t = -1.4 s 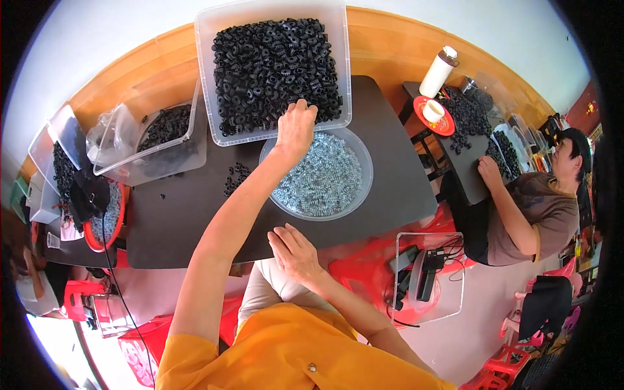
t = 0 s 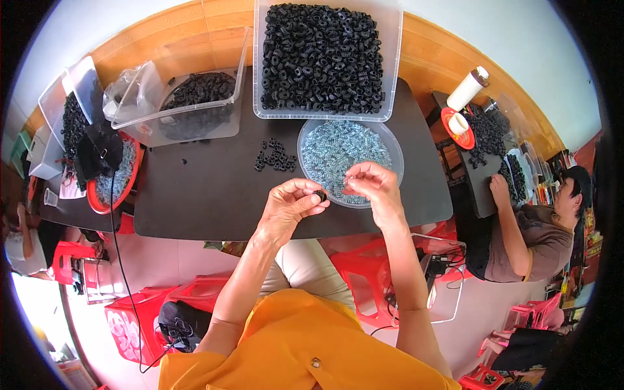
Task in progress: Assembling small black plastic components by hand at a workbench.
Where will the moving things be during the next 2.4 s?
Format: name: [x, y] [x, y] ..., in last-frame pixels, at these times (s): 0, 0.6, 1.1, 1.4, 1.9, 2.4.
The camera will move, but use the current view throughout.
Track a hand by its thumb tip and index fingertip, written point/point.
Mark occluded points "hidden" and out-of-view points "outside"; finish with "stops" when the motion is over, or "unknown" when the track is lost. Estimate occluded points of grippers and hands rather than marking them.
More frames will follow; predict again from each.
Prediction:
small black plastic ring piece: [321, 196] [323, 200] [324, 205] [308, 211] [285, 204] [286, 204]
tiny silvery metal insert: [346, 184] [331, 199] hidden hidden hidden hidden
left hand: [316, 196]/[316, 186] [318, 201]/[316, 194] [321, 210]/[317, 201] [306, 215]/[304, 204] [281, 205]/[280, 199] [283, 208]/[282, 201]
right hand: [351, 179]/[349, 174] [336, 202]/[339, 195] [333, 205]/[334, 199] [318, 214]/[315, 207] [289, 173]/[291, 169] [291, 174]/[289, 167]

